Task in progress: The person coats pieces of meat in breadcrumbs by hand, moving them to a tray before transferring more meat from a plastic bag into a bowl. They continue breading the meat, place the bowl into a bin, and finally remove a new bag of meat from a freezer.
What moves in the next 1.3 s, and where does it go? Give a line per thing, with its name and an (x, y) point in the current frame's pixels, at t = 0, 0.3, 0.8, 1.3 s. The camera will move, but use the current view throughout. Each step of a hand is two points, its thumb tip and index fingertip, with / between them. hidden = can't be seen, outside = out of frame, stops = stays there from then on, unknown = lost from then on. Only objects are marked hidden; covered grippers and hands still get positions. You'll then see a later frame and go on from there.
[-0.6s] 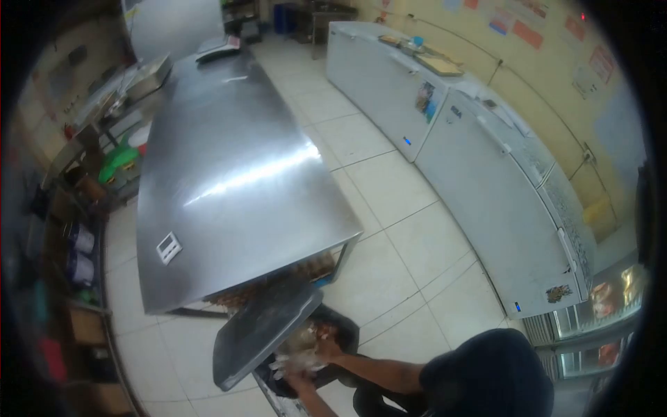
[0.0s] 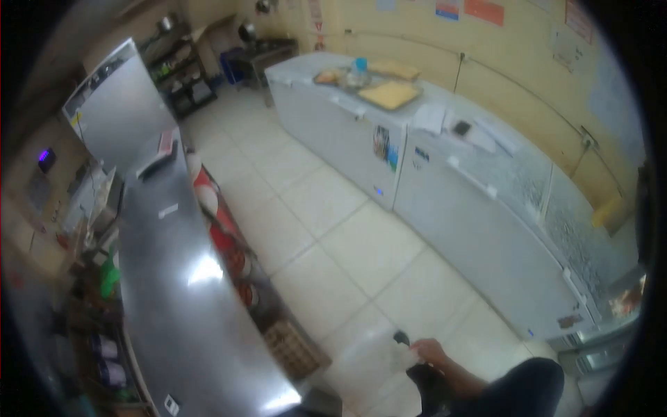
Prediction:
clear plastic glove: (384, 352) (398, 219) (373, 108) (343, 55)
round metal bowl: (353, 80) (353, 80) (353, 80) (330, 59)
left hand: (340, 392)/(344, 390) (361, 228)/(367, 232) (336, 73)/(337, 78) (318, 60)/(317, 62)
right hand: (417, 347)/(410, 346) (419, 200)/(413, 204) (386, 100)/(386, 105) (352, 50)/(352, 50)

